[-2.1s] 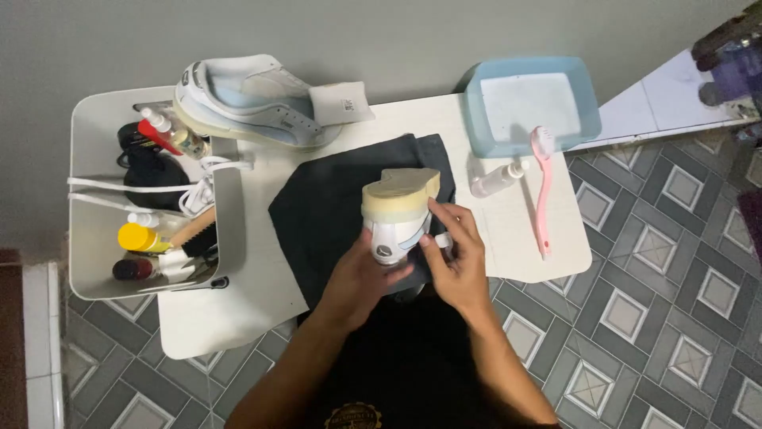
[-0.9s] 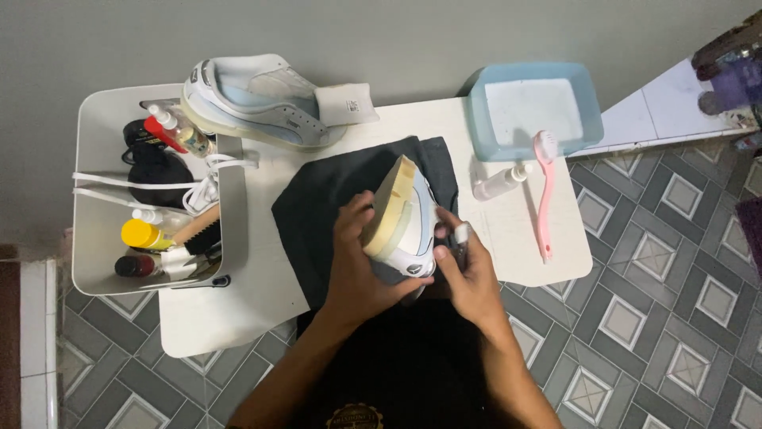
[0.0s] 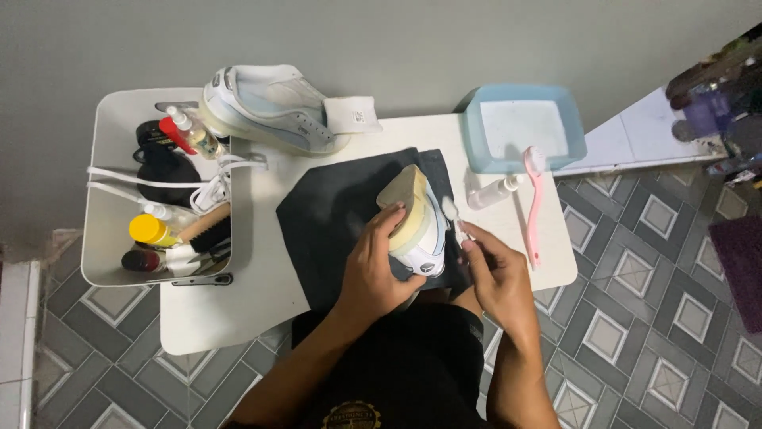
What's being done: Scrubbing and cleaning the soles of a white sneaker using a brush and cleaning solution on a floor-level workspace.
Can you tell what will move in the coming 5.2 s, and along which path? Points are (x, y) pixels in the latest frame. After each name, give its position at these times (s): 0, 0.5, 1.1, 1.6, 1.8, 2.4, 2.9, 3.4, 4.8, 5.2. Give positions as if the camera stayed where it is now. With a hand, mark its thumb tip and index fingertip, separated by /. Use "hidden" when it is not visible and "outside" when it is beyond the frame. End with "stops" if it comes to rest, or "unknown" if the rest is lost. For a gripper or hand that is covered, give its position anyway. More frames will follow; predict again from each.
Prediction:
white sneaker with light blue stripe: (413, 225) (396, 231) (388, 240) (401, 225) (404, 225) (403, 227) (402, 230) (400, 233) stops
small white-headed toothbrush: (458, 229) (430, 238) (390, 286) (414, 253) (414, 257) (426, 222) (422, 229) (418, 238) (420, 241) (403, 267)
left hand: (423, 268)/(405, 209) (400, 276)/(371, 222) (392, 289)/(360, 241) (404, 269)/(385, 210) (408, 267)/(392, 206) (405, 276)/(383, 213) (404, 276)/(383, 216) (406, 289)/(379, 222) (399, 282)/(373, 219) (401, 289)/(374, 225)
right hand: (469, 248)/(459, 229) (441, 257)/(429, 243) (405, 293)/(401, 293) (422, 261)/(426, 273) (427, 262)/(426, 270) (437, 233)/(437, 240) (431, 235)/(430, 245) (426, 245)/(424, 248) (431, 245)/(431, 253) (421, 275)/(415, 274)

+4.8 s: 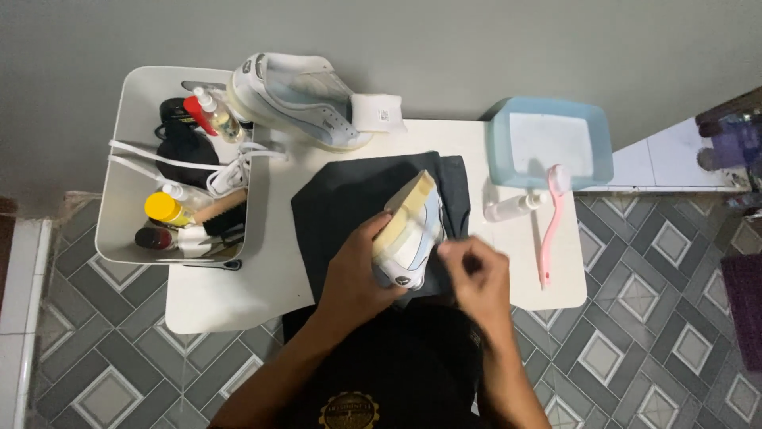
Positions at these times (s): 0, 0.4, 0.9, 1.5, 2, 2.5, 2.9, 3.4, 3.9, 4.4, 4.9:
small white-headed toothbrush: (432, 242) (413, 267) (415, 265) (432, 239) (432, 240) (432, 237) (412, 266) (410, 268) (412, 266) (415, 264) (412, 272)
right hand: (443, 248)/(442, 256) (430, 277)/(424, 275) (422, 268)/(430, 287) (442, 250)/(442, 260) (439, 251)/(442, 264) (440, 247)/(444, 262) (418, 272)/(424, 285) (424, 278)/(422, 282) (417, 272)/(423, 283) (420, 271)/(425, 280) (426, 279)/(423, 282)

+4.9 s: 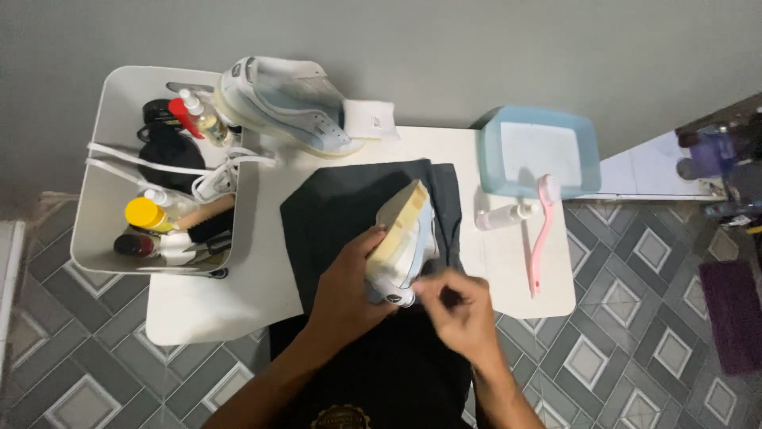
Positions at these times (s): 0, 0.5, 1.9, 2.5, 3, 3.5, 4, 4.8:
small white-headed toothbrush: (404, 282) (405, 273) (419, 261) (408, 284) (421, 261) (419, 255) (421, 238) (425, 216)
right hand: (418, 289)/(415, 293) (415, 278)/(419, 293) (428, 268)/(429, 282) (428, 277)/(429, 289) (428, 267)/(432, 280) (428, 262)/(430, 278) (434, 244)/(433, 263) (435, 227)/(434, 239)

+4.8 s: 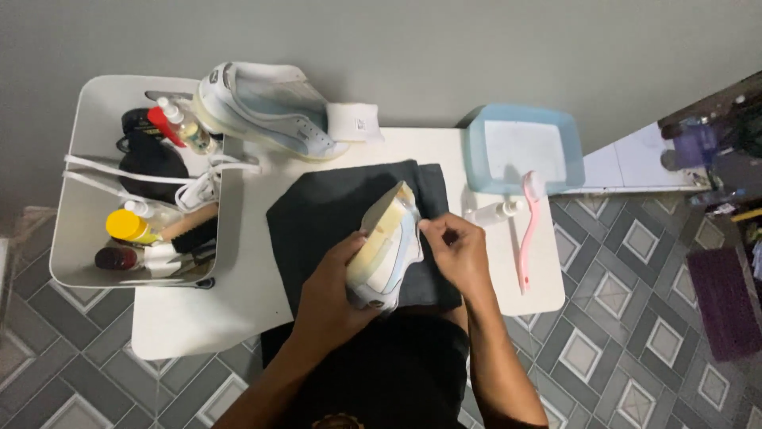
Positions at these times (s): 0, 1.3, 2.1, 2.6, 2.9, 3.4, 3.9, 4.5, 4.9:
white sneaker with light blue stripe: (385, 248) (381, 246) (382, 250) (378, 253) (380, 245) (365, 242) (363, 240) (365, 237) (356, 235)
small white-headed toothbrush: (414, 216) (417, 222) (407, 235) (397, 219) (401, 219) (400, 204) (406, 201) (504, 122) (492, 143)
left hand: (391, 293)/(362, 240) (380, 304)/(357, 237) (387, 306)/(364, 243) (381, 302)/(357, 241) (385, 295)/(357, 235) (366, 293)/(336, 236) (359, 299)/(331, 235) (360, 294)/(336, 232) (356, 288)/(327, 227)
right hand: (425, 226)/(424, 239) (426, 232)/(425, 240) (415, 245)/(423, 262) (412, 231)/(416, 248) (421, 237)/(415, 239) (416, 219)/(409, 222) (420, 218)/(414, 218) (524, 137)/(524, 130) (494, 151)/(491, 147)

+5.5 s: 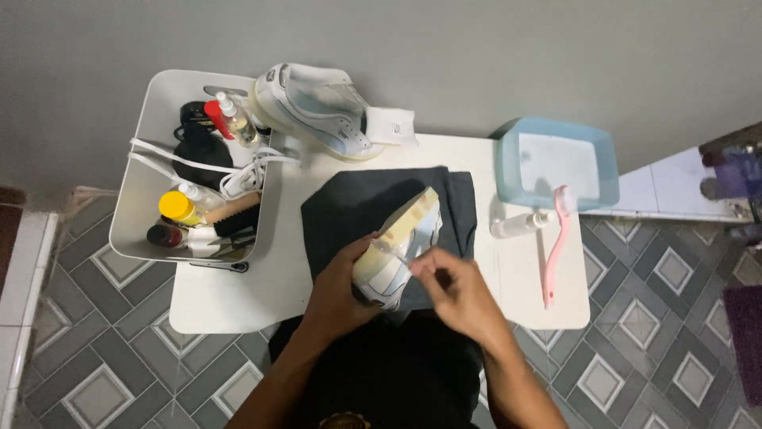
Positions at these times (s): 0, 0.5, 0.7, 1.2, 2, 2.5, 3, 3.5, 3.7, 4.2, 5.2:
small white-headed toothbrush: (400, 257) (430, 238) (443, 224) (418, 246) (417, 257) (415, 253) (416, 255) (430, 232) (430, 234) (414, 256) (420, 238)
right hand: (419, 272)/(412, 275) (443, 248)/(431, 250) (457, 244)/(446, 243) (433, 262)/(426, 262) (434, 267)/(425, 271) (431, 263)/(425, 269) (428, 264)/(424, 272) (443, 245)/(442, 252) (436, 252)/(434, 261) (421, 262)/(423, 273) (426, 250)/(420, 257)

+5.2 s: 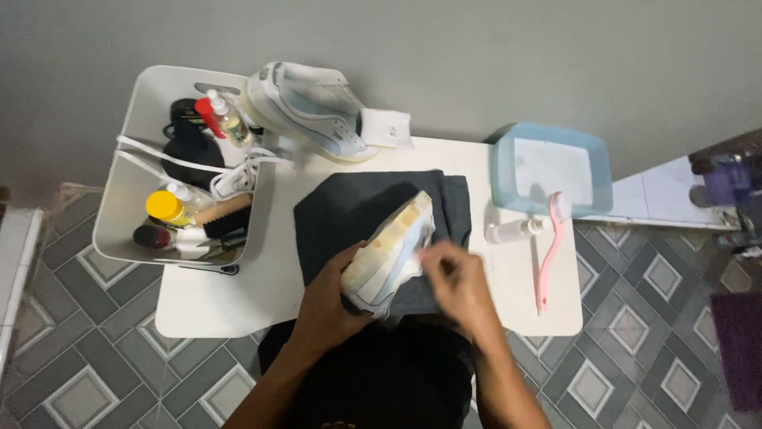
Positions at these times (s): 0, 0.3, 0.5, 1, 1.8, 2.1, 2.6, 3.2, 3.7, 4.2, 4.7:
small white-headed toothbrush: (414, 244) (395, 261) (426, 232) (434, 218) (435, 210) (428, 227) (421, 232) (398, 267) (399, 264) (412, 250) (419, 236)
right hand: (421, 256)/(414, 263) (403, 273)/(405, 277) (435, 244)/(428, 246) (443, 231)/(441, 236) (442, 223)/(442, 231) (434, 239)/(430, 244) (430, 248)/(427, 253) (405, 277)/(412, 290) (409, 275)/(414, 290) (426, 259)/(425, 278) (431, 252)/(435, 266)

